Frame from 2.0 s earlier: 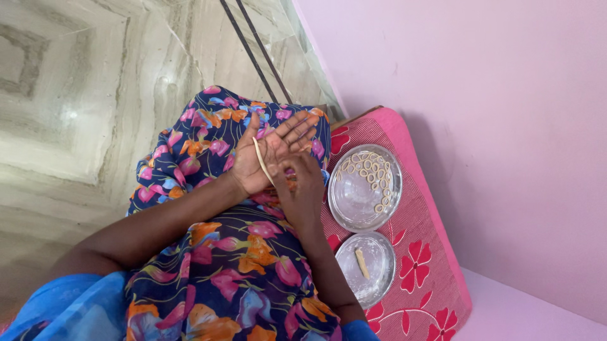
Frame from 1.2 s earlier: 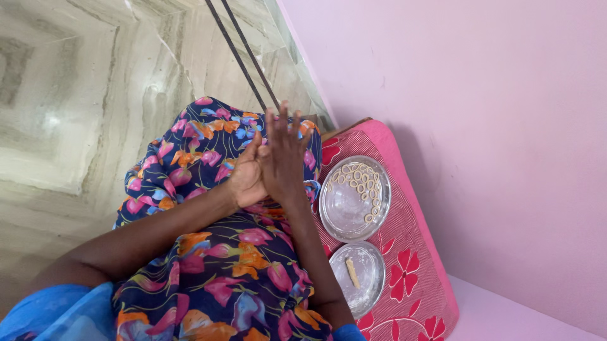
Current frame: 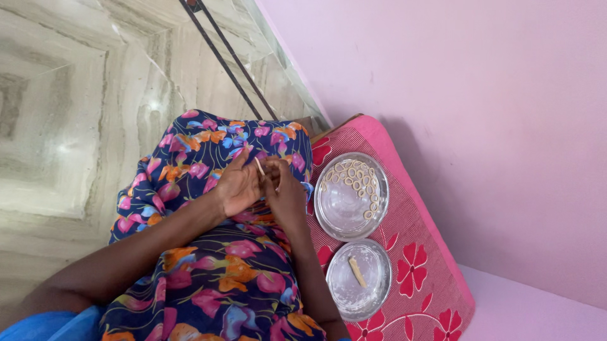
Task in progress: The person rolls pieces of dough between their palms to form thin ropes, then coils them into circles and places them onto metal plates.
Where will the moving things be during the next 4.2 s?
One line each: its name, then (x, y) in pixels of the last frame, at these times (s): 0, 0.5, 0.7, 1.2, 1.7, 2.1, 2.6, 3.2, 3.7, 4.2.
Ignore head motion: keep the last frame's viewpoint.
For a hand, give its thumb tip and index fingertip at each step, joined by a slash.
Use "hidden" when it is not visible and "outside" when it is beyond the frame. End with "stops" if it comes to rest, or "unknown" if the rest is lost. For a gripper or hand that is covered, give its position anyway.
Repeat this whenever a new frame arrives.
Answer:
thin dough rope (ring): (261, 170) (271, 168) (273, 162) (287, 158) (281, 163) (286, 166) (282, 169) (285, 165) (283, 171) (284, 173)
left hand: (244, 148)/(276, 163) (263, 158)/(275, 156) (265, 159)/(273, 154) (269, 167)/(276, 160) (267, 162)/(274, 154) (270, 167)/(271, 159) (270, 166)/(276, 164) (277, 172)/(277, 162) stops
right hand: (263, 180)/(269, 167) (274, 174)/(271, 163) (276, 170)/(277, 159) (292, 162)/(287, 161) (287, 165)/(287, 160) (293, 166)/(294, 159) (293, 168)/(290, 163) stops

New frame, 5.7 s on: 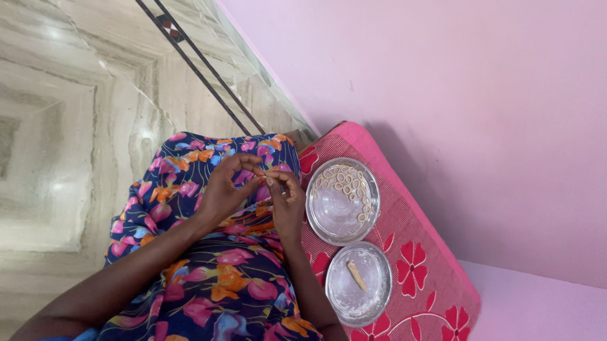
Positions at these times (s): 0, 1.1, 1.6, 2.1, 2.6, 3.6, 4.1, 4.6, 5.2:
left hand: (261, 180)/(257, 160) (246, 169)/(249, 161) (249, 171)/(257, 169) (255, 173)/(259, 174) (251, 170)/(258, 175) (257, 180)/(260, 182) (257, 181)/(255, 178) (253, 181)/(252, 176) (250, 177)/(252, 176)

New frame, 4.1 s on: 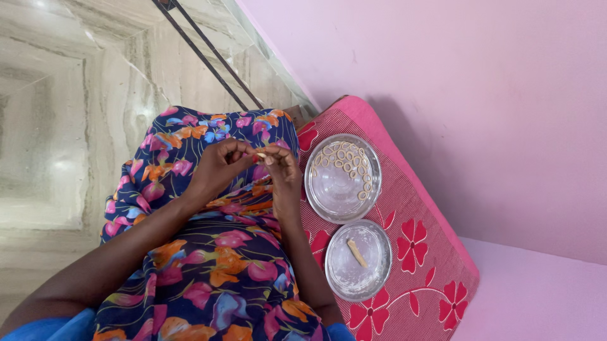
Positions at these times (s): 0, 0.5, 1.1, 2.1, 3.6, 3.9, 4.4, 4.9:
thin dough rope (ring): (261, 155) (254, 157) (269, 158) (357, 180) hidden hidden hidden hidden
left hand: (254, 160)/(252, 156) (250, 160)/(249, 155) (246, 156)/(249, 155) stops
right hand: (269, 158)/(267, 150) (261, 158)/(262, 151) (270, 160)/(270, 153) (359, 185)/(363, 179) (349, 187)/(355, 177) (350, 184)/(353, 178) (344, 181)/(358, 172) (353, 184)/(360, 179)

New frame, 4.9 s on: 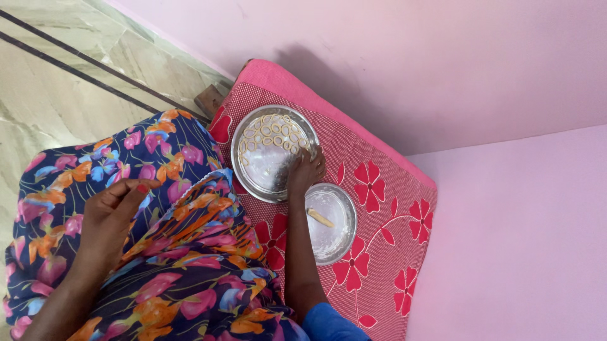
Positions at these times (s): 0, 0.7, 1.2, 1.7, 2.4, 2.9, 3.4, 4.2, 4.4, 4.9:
thick dough log: (320, 218) (320, 218) (320, 218) (320, 218) (309, 205) (211, 198) (194, 194) (166, 202) (191, 217) (323, 222)
small dough piece: hidden hidden hidden hidden hidden hidden hidden (201, 206) (233, 215) (289, 229)
left hand: (144, 189)/(156, 187) (98, 171)/(127, 157) (137, 195)/(171, 188) (146, 188)/(177, 183) (146, 193)/(169, 189) (211, 215)/(215, 187) (173, 211)/(182, 191) (139, 189)/(159, 178) (173, 211)/(179, 175) (184, 222)/(194, 190)
right hand: (298, 157)/(304, 150) (311, 213)/(318, 207) (164, 223)/(152, 208) (247, 195)/(247, 188) (310, 205)/(310, 199) (222, 198)/(221, 188) (201, 192)/(197, 185) (201, 197)/(200, 195) (183, 222)/(177, 206) (285, 229)/(285, 217)

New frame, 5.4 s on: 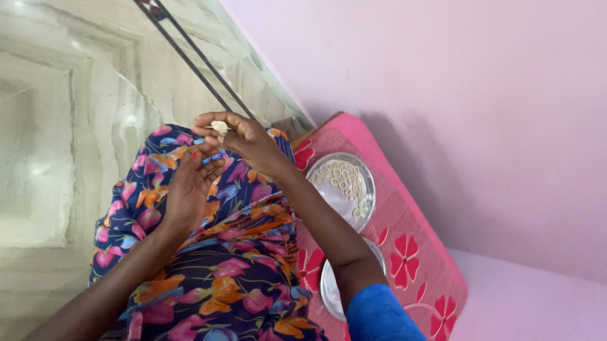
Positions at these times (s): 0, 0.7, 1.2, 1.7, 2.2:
small dough piece: (220, 127) (170, 178) (169, 179) hidden hidden
left hand: (196, 156)/(211, 147) (140, 144)/(178, 131) (124, 147)/(176, 130) (87, 133)/(121, 99) (123, 155)/(170, 125)
right hand: (214, 133)/(200, 118) (173, 186)/(155, 173) (84, 145)/(77, 104) (39, 231)/outside (70, 173)/(53, 112)

